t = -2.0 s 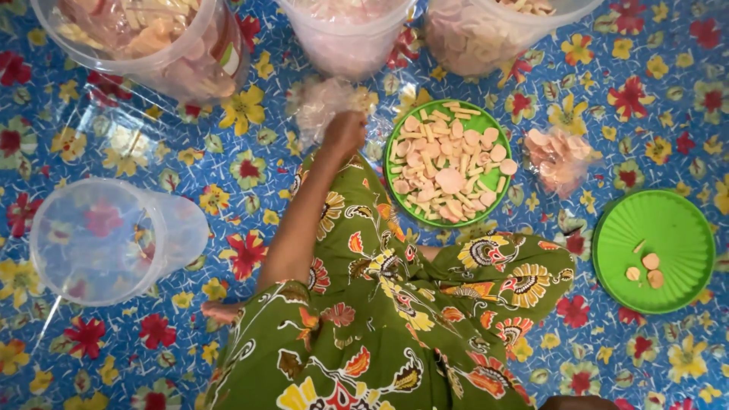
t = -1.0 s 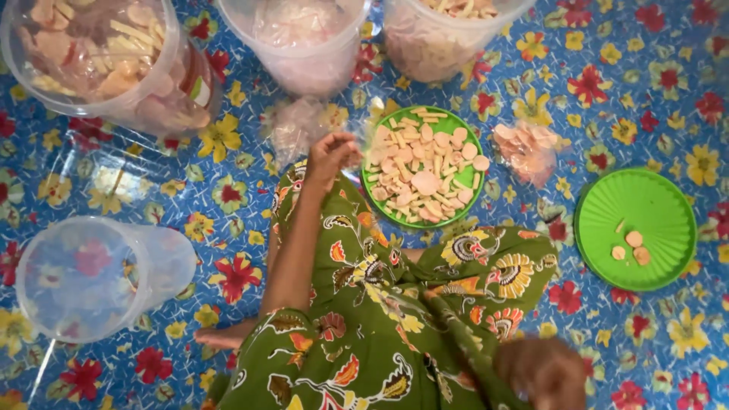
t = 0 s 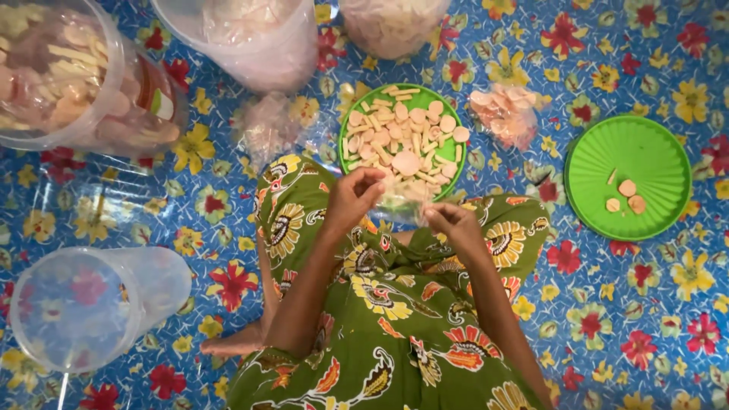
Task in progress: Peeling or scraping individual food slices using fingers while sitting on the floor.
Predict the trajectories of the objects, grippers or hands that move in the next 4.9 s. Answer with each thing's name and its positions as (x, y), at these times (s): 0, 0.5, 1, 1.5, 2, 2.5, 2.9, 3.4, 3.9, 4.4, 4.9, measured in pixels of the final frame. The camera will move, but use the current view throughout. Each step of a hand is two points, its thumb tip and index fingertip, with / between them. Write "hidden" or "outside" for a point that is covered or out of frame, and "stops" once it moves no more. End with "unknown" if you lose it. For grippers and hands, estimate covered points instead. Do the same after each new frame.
small clear plastic bag: (402, 198) (410, 216) (415, 207) (411, 225) (420, 233) (413, 229) (413, 216) (405, 186) (404, 185) (386, 183) (329, 151)
left hand: (381, 188)/(382, 176) (415, 211)/(413, 203) (413, 204)/(413, 199) (414, 223)/(416, 217) (419, 231)/(421, 226) (413, 225)/(413, 221) (406, 214)/(402, 213) (392, 186)/(390, 179) (393, 191)/(390, 173) (375, 183)/(371, 174) (320, 157)/(315, 154)
right hand: (428, 215)/(427, 209) (411, 221)/(412, 217) (406, 215)/(408, 211) (414, 229)/(417, 224) (416, 239)/(416, 239) (412, 233)/(414, 234) (420, 216)/(422, 218) (423, 200)/(416, 195) (419, 202)/(411, 196) (406, 197)/(402, 186) (377, 165)/(370, 158)

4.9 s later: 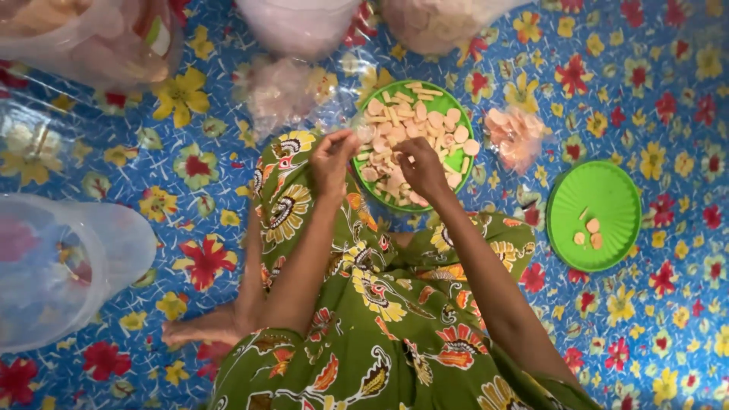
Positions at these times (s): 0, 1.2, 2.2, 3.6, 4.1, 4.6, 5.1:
small clear plastic bag: (363, 132) (402, 150) (411, 181) (392, 154) (406, 167) (406, 174) (407, 176)
left hand: (354, 137)/(346, 132) (390, 153)/(385, 143) (411, 189)/(411, 171) (387, 155)/(384, 141) (399, 164)/(399, 150) (403, 172)/(402, 155) (408, 177)/(409, 160)
right hand: (398, 156)/(392, 147) (420, 154)/(426, 144) (421, 181)/(426, 172) (414, 147)/(408, 135) (420, 155)/(423, 148) (418, 171)/(420, 163) (409, 178)/(412, 170)

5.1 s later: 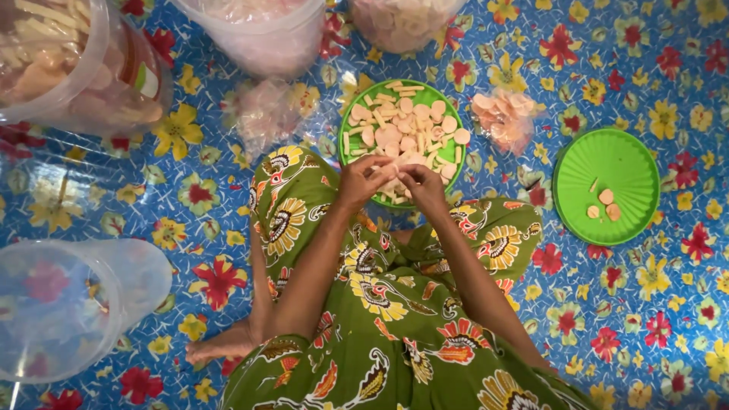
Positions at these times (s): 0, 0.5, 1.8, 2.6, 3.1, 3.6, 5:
small clear plastic bag: (394, 174) (380, 164) (391, 168) (394, 173) (398, 176) (393, 181) (393, 187)
left hand: (395, 175)/(392, 158) (373, 155)/(370, 141) (388, 167)/(382, 152) (392, 174)/(389, 158) (395, 176)/(390, 157) (395, 168)/(394, 162) (391, 181)/(390, 183)
right hand: (397, 176)/(399, 168) (408, 151)/(408, 144) (405, 154)/(406, 151) (398, 181)/(402, 169) (403, 172)/(404, 168) (397, 174)/(399, 170) (404, 188)/(411, 187)

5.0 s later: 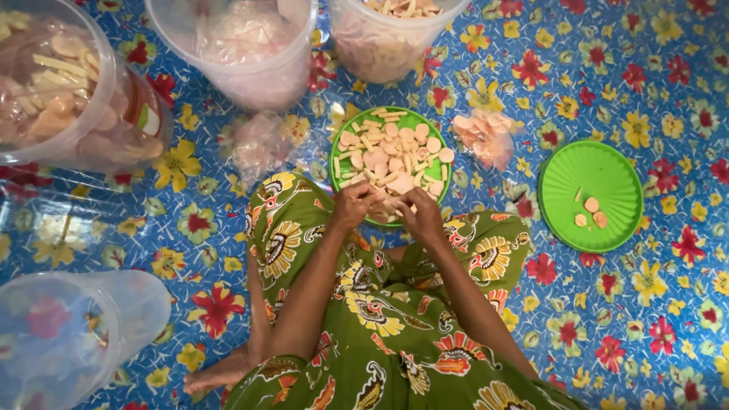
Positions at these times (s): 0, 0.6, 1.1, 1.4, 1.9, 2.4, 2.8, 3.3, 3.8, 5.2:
small clear plastic bag: (385, 205) (391, 212) (432, 174) (498, 119) (488, 128) stops
small clear plastic bag: hidden hidden hidden hidden hidden hidden hidden (304, 141) (309, 125) (388, 201)
left hand: (381, 198)/(380, 200) (386, 194)/(389, 202) (372, 176)/(375, 176) (372, 175)/(374, 173) (372, 178)/(372, 176) (355, 174)/(355, 171) (305, 150)/(299, 140) (306, 153)/(296, 139) (315, 141)/(305, 112) (376, 189)/(373, 188)
right hand: (394, 205)/(401, 203) (402, 210)/(407, 213) (447, 173)/(449, 174) (507, 125)/(511, 124) (456, 185)/(458, 180) (444, 192)/(446, 185) (444, 195)/(446, 188) (440, 195)/(442, 188) (438, 192)/(438, 186) (408, 207)/(406, 204)

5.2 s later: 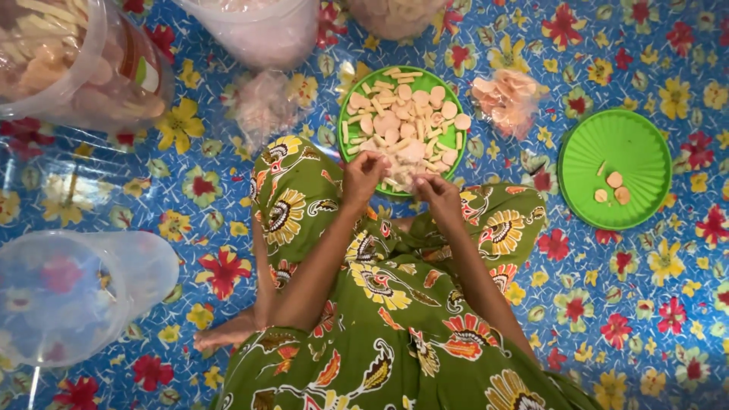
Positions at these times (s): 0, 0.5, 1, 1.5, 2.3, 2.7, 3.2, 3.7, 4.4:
small clear plastic bag: (399, 173) (408, 174) (408, 178) (415, 167) (418, 169) (419, 174) (384, 154) (388, 141) (402, 154)
left hand: (386, 160)/(383, 158) (393, 167)/(387, 158) (410, 182)/(404, 177) (405, 166)/(399, 166) (408, 178)/(408, 153) (413, 190)/(413, 166) (382, 156)/(375, 141) (381, 148)/(372, 135) (391, 155)/(387, 139)
right hand: (419, 180)/(417, 177) (429, 182)/(427, 182) (408, 186)/(409, 182) (421, 171)/(420, 171) (438, 178)/(429, 172) (431, 189)/(423, 183) (425, 163)/(427, 152) (412, 157)/(420, 145) (435, 148)/(436, 138)

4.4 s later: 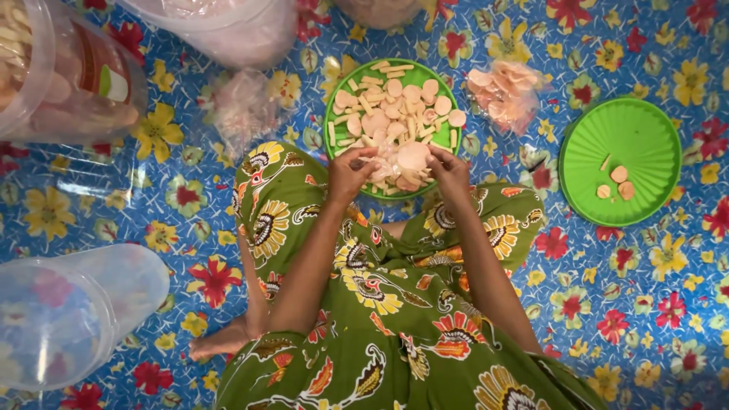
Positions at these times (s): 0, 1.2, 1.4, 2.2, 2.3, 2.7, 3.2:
small clear plastic bag: (393, 164) (394, 182) (390, 177) (382, 189) (381, 186) (384, 183) (389, 183)
large round pale pink slice: (412, 156) (395, 181) (392, 176) (382, 192) (380, 188) (384, 185) (389, 186)
left hand: (381, 166)/(376, 149) (397, 196)/(388, 162) (394, 188)/(383, 155) (378, 175)/(378, 172) (377, 170)/(377, 168) (383, 166)/(383, 164) (390, 171)/(388, 170)
right hand: (427, 158)/(429, 146) (406, 180)/(409, 164) (398, 193)/(410, 160) (394, 192)/(388, 182) (391, 191)/(391, 174) (397, 181)/(396, 175) (400, 180)/(401, 176)

